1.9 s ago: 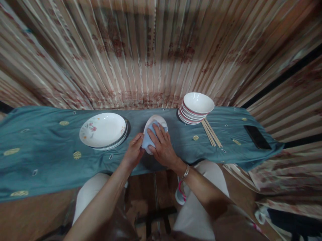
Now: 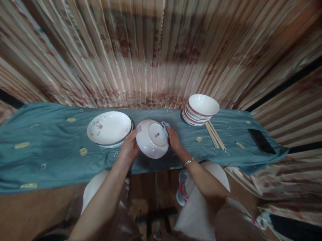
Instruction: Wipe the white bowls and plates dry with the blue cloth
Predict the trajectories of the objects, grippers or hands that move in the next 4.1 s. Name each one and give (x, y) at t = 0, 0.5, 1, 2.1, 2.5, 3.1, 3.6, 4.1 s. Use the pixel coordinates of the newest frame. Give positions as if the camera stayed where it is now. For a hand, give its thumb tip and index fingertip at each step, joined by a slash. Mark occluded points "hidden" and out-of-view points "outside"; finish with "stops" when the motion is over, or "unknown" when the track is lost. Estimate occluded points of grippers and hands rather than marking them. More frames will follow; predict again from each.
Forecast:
white floral plate: (152, 139) (150, 136) (148, 134) (160, 136) (178, 136) (184, 144) (197, 143) (202, 143)
blue cloth: (166, 128) (164, 136) (155, 145) (163, 131) (189, 123) (199, 135) (207, 136) (211, 134)
left hand: (140, 129)/(138, 131) (136, 129)/(135, 127) (136, 129)/(136, 126) (157, 134)/(156, 137) (186, 145)/(186, 149) (181, 149)/(180, 141) (183, 151)/(181, 142) (190, 154)/(189, 143)
right hand: (166, 126)/(161, 127) (165, 139)/(164, 132) (154, 154)/(159, 138) (163, 135)/(163, 122) (186, 126)/(181, 126) (198, 138)/(196, 140) (210, 138)/(209, 136) (213, 136)/(213, 134)

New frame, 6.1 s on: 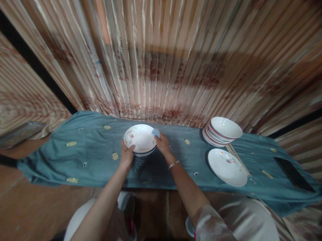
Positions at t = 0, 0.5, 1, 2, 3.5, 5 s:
white floral plate: (140, 139) (141, 138) (163, 146) (174, 161) stops
blue cloth: (156, 133) (161, 133) (164, 143) (171, 164) (173, 148) (163, 166)

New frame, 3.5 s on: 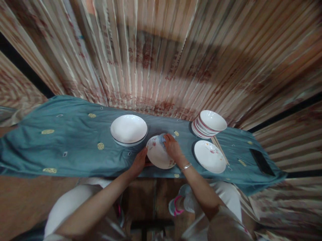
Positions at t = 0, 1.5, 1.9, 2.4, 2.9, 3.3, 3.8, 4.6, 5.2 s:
blue cloth: (162, 139) (150, 156) (150, 152) (155, 144) (165, 144) (167, 151) (159, 155) (161, 142) (152, 141)
right hand: (165, 142)/(162, 137) (153, 162)/(147, 157) (152, 153)/(147, 147) (159, 148)/(153, 142) (167, 153)/(160, 147) (169, 160)/(161, 154) (160, 163)/(153, 157) (162, 150)/(156, 144) (153, 151)/(149, 140)

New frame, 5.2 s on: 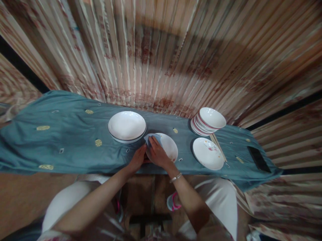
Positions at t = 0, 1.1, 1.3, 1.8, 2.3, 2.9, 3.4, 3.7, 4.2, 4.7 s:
blue cloth: (151, 139) (165, 139) (168, 141) (167, 153) (156, 157) (146, 143) (150, 156) (155, 163) (172, 157) (171, 146)
right hand: (151, 148)/(148, 138) (170, 144)/(167, 137) (171, 146)/(169, 141) (169, 159)/(167, 157) (158, 161)/(155, 156) (148, 147)/(144, 139) (152, 164)/(145, 156) (161, 173)/(151, 165) (173, 168)/(164, 163) (171, 155)/(165, 147)

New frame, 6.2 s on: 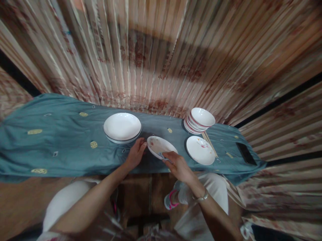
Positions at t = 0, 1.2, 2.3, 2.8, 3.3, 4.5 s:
white floral plate: (163, 148) (158, 134) (154, 134) (155, 135) (156, 136) (165, 139)
blue cloth: (163, 156) (153, 129) (159, 128) (166, 130) (165, 140) (174, 127)
left hand: (147, 143)/(146, 139) (151, 134)/(150, 136) (147, 132)/(145, 136) (147, 134)/(146, 137) (148, 135)/(146, 139) (154, 153)/(154, 153)
right hand: (163, 160)/(159, 158) (152, 137)/(150, 126) (165, 122)/(160, 119) (171, 126)/(165, 123) (170, 132)/(163, 131) (179, 125)/(174, 124)

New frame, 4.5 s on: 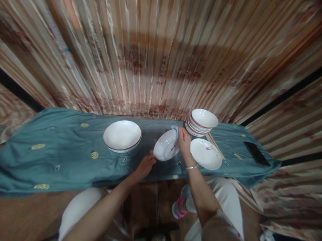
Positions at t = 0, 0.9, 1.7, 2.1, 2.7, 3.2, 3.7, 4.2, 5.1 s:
white floral plate: (167, 145) (157, 149) (154, 148) (155, 147) (159, 149) (161, 149) stops
blue cloth: (175, 132) (150, 142) (165, 138) (169, 140) (173, 141) (175, 147) (173, 155) (166, 163) (152, 157)
left hand: (156, 160)/(156, 161) (148, 145)/(146, 150) (145, 144)/(145, 148) (145, 143)/(146, 147) (149, 143)/(151, 146) (149, 142)/(152, 144) (149, 141)/(151, 143) (149, 141)/(152, 143) (152, 143)/(150, 147)
right hand: (180, 129)/(175, 128) (148, 141)/(149, 134) (169, 135)/(165, 131) (173, 140)/(169, 135) (176, 144)/(175, 138) (176, 151)/(179, 143) (168, 162)/(179, 153) (160, 171)/(173, 160) (146, 170)/(153, 154)

